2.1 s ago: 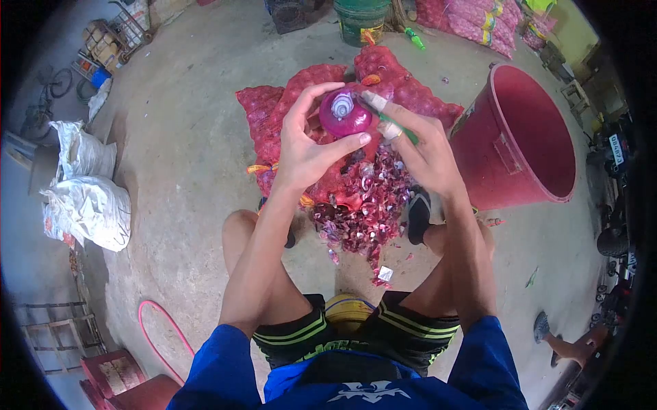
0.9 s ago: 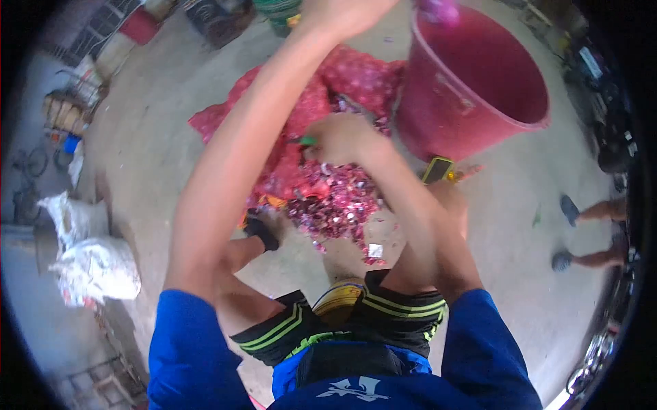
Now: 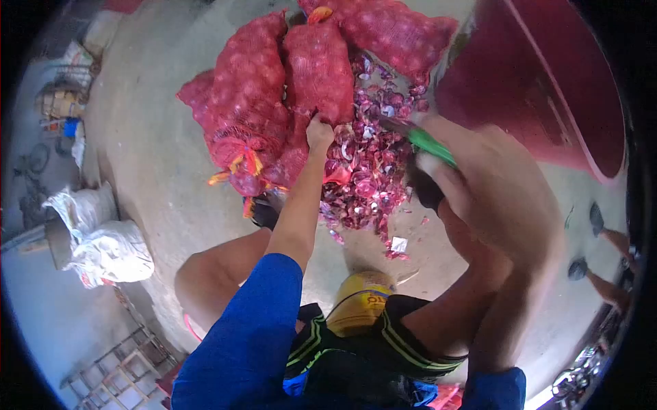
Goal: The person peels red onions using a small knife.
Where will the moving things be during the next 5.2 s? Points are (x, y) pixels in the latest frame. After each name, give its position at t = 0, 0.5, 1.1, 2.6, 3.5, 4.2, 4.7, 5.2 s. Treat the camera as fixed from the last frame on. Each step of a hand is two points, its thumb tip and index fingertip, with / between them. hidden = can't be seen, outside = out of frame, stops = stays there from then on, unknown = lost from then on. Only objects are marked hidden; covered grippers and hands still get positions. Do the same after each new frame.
red onion: hidden hidden (330, 118) (177, 210) (155, 219) (138, 229) (142, 231) (184, 229)
small green-handled knife: (416, 135) (380, 147) (390, 109) (262, 144) (201, 245) (175, 238) (170, 242) (184, 250)
left hand: (325, 120)/(321, 113) (339, 131)/(324, 123) (347, 115)/(335, 109) (221, 237)/(152, 185) (197, 257)/(125, 181) (178, 267)/(107, 192) (170, 272)/(119, 192) (162, 250)/(184, 189)
right hand: (440, 164)/(428, 119) (416, 172)/(393, 139) (410, 136)/(396, 102) (264, 178)/(265, 93) (231, 264)/(149, 175) (203, 255)/(114, 168) (196, 253)/(103, 179) (216, 260)/(129, 217)

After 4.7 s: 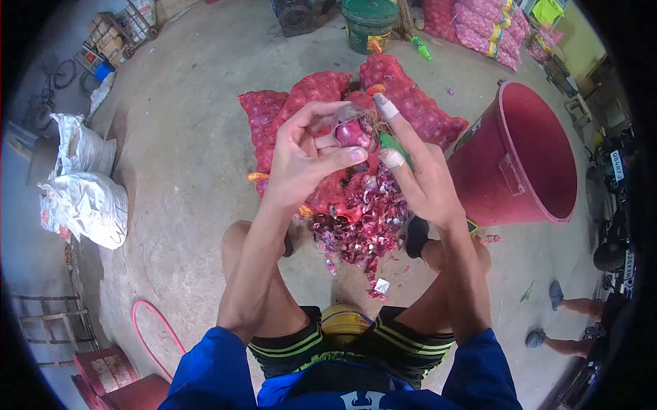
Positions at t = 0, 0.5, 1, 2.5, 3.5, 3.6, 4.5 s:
red onion: (355, 128) (355, 148) (357, 136) (337, 124) (343, 133) stops
small green-handled knife: (384, 137) (384, 145) hidden (380, 146) (368, 144) (368, 142) (378, 139)
left hand: (362, 154)/(346, 105) (346, 148)/(358, 132) (366, 151)/(362, 120) (358, 147)/(334, 98) (359, 155)/(345, 107) stops
right hand: (384, 152)/(388, 95) (389, 160)/(373, 116) (389, 147)/(376, 111) (385, 163)/(385, 115) (372, 160)/(365, 117) (373, 159)/(366, 118) (382, 149)/(373, 112)

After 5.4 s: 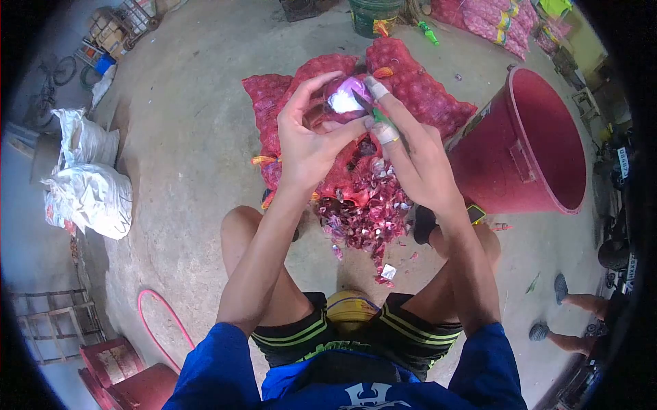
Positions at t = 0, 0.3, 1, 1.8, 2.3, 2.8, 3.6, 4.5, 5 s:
red onion: (348, 97) (346, 99) (355, 100) (341, 104) (337, 105) (348, 112) (337, 108) (351, 107) (344, 113)
small green-handled knife: (376, 113) (376, 114) (377, 117) (379, 120) (374, 116) (374, 119) (376, 121) (376, 126) (376, 129)
left hand: (369, 122)/(343, 72) (371, 121)/(341, 75) (351, 117)/(351, 71) (354, 119)/(338, 76) (350, 119)/(333, 81) (366, 134)/(348, 87) (360, 122)/(324, 87) (369, 132)/(341, 82) (366, 130)/(342, 85)
right hand: (379, 133)/(376, 84) (380, 131)/(379, 81) (420, 102)/(417, 71) (381, 139)/(380, 87) (374, 136)/(376, 96) (377, 135)/(367, 92) (379, 139)/(377, 89) (393, 114)/(382, 86) (385, 144)/(373, 96)

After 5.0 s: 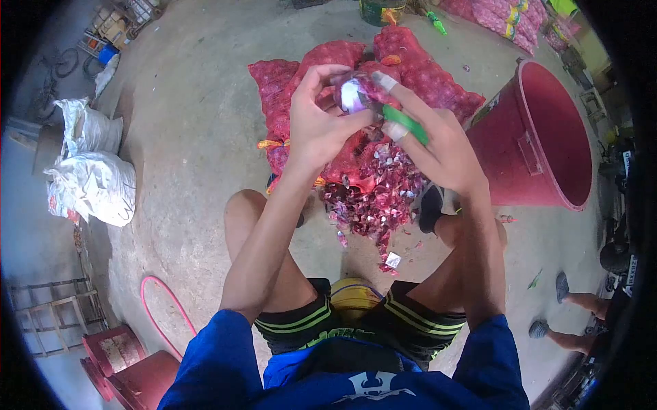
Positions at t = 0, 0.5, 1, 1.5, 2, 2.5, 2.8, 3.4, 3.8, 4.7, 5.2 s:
red onion: (354, 94) (365, 95) (337, 83) (337, 83) (346, 89) (364, 92) (355, 94) (354, 90) (356, 92) (363, 86) (370, 93)
small green-handled knife: (387, 111) (411, 84) (383, 106) (377, 104) (382, 101) (384, 105) (385, 107) (384, 105) (384, 103) (411, 78) (419, 86)
left hand: (376, 112)/(352, 66) (387, 118)/(359, 66) (361, 96)/(322, 63) (362, 97)/(318, 65) (372, 102)/(329, 70) (390, 115)/(352, 69) (377, 115)/(346, 72) (378, 110)/(343, 70) (381, 112)/(345, 71) (386, 115)/(355, 65) (388, 117)/(360, 72)
right hand: (397, 126)/(385, 78) (412, 95)/(405, 67) (385, 125)/(381, 79) (379, 123)/(380, 73) (387, 117)/(379, 76) (409, 88)/(402, 65) (394, 124)/(387, 71) (391, 114)/(383, 69) (387, 117)/(378, 73) (412, 90)/(401, 59) (399, 99)/(388, 66)

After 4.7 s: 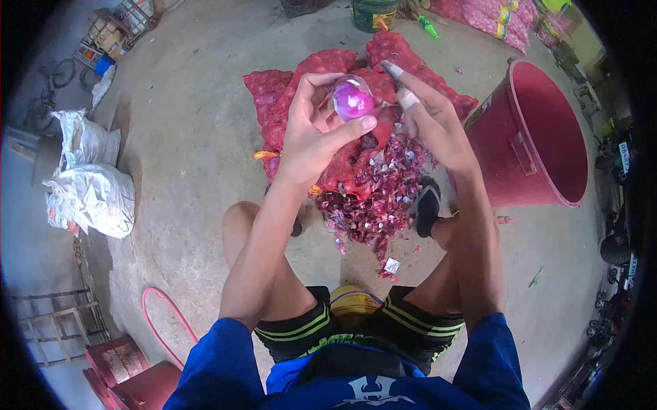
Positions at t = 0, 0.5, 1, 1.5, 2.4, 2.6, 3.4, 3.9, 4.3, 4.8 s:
small green-handled knife: (400, 87) (408, 95) (416, 104) (403, 108) (381, 115) (392, 111) (384, 112) (396, 134) (392, 129) (387, 121)
left hand: (375, 125)/(344, 77) (379, 128)/(350, 83) (359, 110)/(334, 73) (365, 119)/(343, 74) (352, 104)/(340, 88) (367, 122)/(349, 83) (359, 115)/(328, 77) (363, 116)/(329, 77) (368, 119)/(348, 73) (359, 107)/(343, 75)
right hand: (401, 99)/(390, 69) (389, 109)/(377, 76) (421, 119)/(418, 64) (395, 100)/(397, 62) (387, 129)/(383, 86) (398, 121)/(390, 79) (389, 129)/(388, 81) (385, 122)/(377, 91) (399, 101)/(388, 73) (416, 88)/(410, 69)

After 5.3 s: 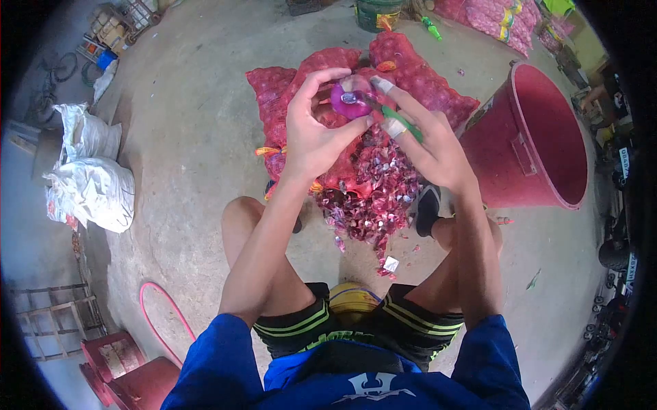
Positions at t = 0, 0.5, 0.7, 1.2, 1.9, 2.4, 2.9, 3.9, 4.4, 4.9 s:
red onion: (352, 96) (348, 94) (352, 99) (358, 103) (360, 89) (340, 90) (361, 100) (545, 141) hidden hidden
small green-handled knife: (385, 110) (388, 110) (387, 107) (388, 108) (392, 106) (395, 104) (396, 90) (431, 139) (453, 136) (446, 135)
left hand: (373, 120)/(349, 72) (370, 113)/(342, 75) (371, 114)/(344, 79) (380, 122)/(350, 85) (372, 111)/(355, 69) (336, 88)/(339, 72) (332, 87)/(363, 83) (473, 54)/(469, 22) (361, 153)/(361, 149) (353, 168)/(350, 163)
right hand: (392, 128)/(382, 80) (392, 129)/(386, 82) (389, 123)/(385, 81) (394, 121)/(390, 74) (408, 98)/(400, 73) (399, 114)/(393, 79) (394, 100)/(386, 70) (446, 154)/(440, 147) (463, 149)/(456, 127) (461, 151)/(450, 125)

